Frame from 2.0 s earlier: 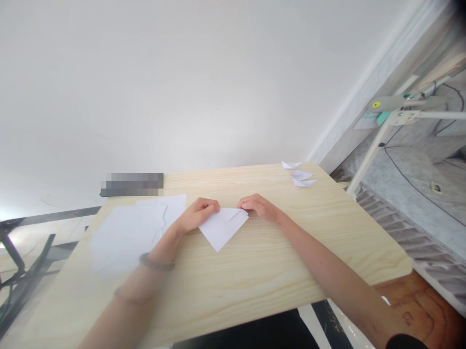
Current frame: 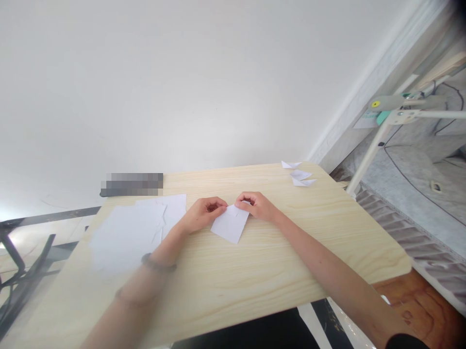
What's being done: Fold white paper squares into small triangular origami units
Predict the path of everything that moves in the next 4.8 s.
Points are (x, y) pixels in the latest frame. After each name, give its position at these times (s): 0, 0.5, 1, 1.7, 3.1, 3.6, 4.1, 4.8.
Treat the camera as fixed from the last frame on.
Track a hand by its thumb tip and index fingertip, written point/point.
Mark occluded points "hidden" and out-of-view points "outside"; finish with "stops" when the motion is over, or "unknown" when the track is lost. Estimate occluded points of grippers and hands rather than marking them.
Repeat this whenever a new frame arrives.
folded white paper: (231, 223) (234, 219) (232, 220) (230, 222) (229, 196) stops
left hand: (225, 209)/(228, 211) (223, 210)/(227, 214) (225, 209)/(228, 210) (227, 208)/(228, 209) (226, 214)/(232, 204) (224, 213)/(236, 206) stops
right hand: (238, 205)/(238, 208) (238, 201)/(238, 204) (238, 202)/(237, 205) (238, 200)/(238, 207) (238, 196)/(239, 202) (241, 196)/(239, 198) (239, 199)/(244, 200) (238, 199)/(245, 199)

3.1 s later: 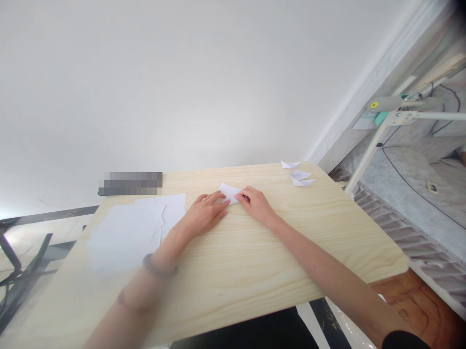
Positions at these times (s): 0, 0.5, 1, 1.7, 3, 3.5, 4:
right hand: (238, 196)/(238, 201) (241, 195)/(239, 197) (239, 198)/(243, 199) (238, 198)/(244, 199) (241, 197)/(244, 200) (241, 196)/(244, 199) (246, 198)/(245, 192)

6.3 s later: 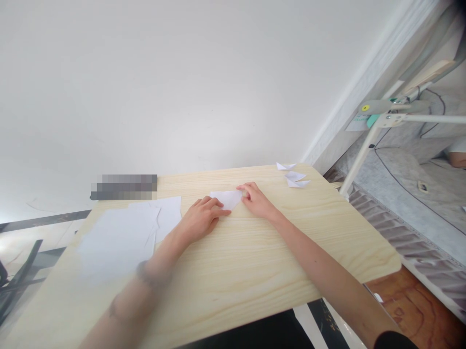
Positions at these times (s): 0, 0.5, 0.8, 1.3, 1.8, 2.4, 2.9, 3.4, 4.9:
left hand: (217, 216)/(231, 214) (219, 210)/(220, 194) (219, 210)/(220, 192) (219, 211)/(221, 205) (220, 210)/(220, 210) (219, 209)/(223, 206) (215, 207)/(212, 197) (215, 204)/(214, 205) (223, 209)/(217, 195)
right hand: (244, 198)/(237, 189) (232, 208)/(230, 195) (232, 207)/(229, 196) (231, 208)/(229, 203) (234, 203)/(234, 209) (237, 203)/(232, 205) (235, 206)/(236, 201) (235, 207)/(236, 199) (230, 207)/(229, 208)

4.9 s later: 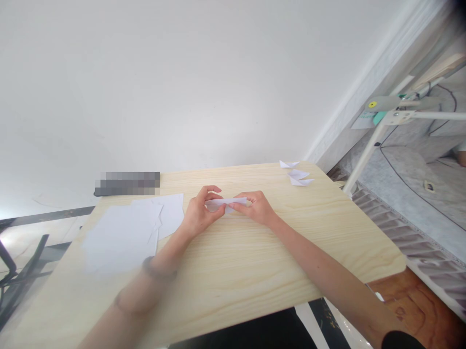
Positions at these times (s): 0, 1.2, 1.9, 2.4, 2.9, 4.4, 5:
left hand: (226, 207)/(220, 193) (225, 204)/(220, 192) (224, 205)/(220, 194) (220, 203)/(219, 192) (222, 207)/(222, 198) (216, 206)/(221, 204) (215, 204)/(219, 201)

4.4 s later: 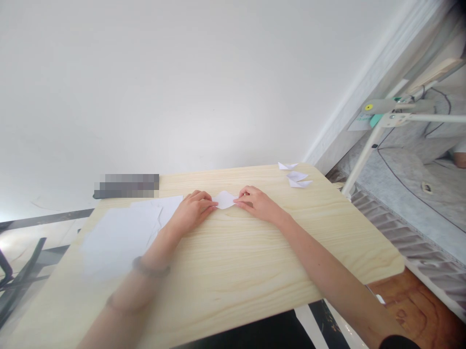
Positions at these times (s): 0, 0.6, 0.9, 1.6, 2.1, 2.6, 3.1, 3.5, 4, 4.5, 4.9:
left hand: (215, 208)/(220, 206) (215, 205)/(218, 203) (220, 208)/(223, 208) (219, 205)/(220, 203) (216, 205)/(219, 198) (216, 205)/(217, 196) (219, 209)/(227, 208) (220, 207)/(222, 205) (221, 208)/(225, 207) (222, 209)/(224, 209) (216, 206)/(219, 206)
right hand: (240, 205)/(234, 204) (238, 201)/(234, 203) (236, 206)/(230, 202) (236, 202)/(231, 199) (236, 204)/(231, 197) (238, 204)/(228, 211) (249, 204)/(243, 208) (235, 206)/(234, 204) (231, 207)/(227, 206) (231, 208)/(227, 209) (241, 203)/(237, 203)

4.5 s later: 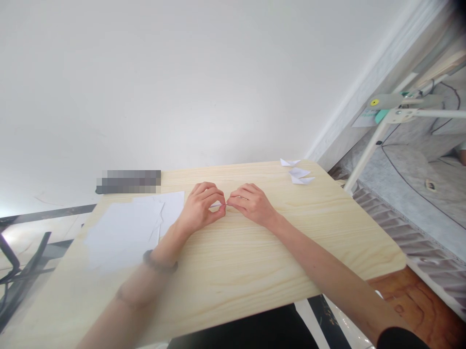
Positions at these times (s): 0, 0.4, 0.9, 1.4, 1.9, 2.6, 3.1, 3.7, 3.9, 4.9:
right hand: (232, 205)/(228, 205) (242, 199)/(238, 200) (240, 199)/(238, 200) (238, 203)/(238, 202) (235, 205)/(235, 205) (233, 209)/(233, 201) (237, 204)/(235, 205) (238, 203)/(236, 203) (244, 199)/(241, 200) (239, 203)/(245, 202)

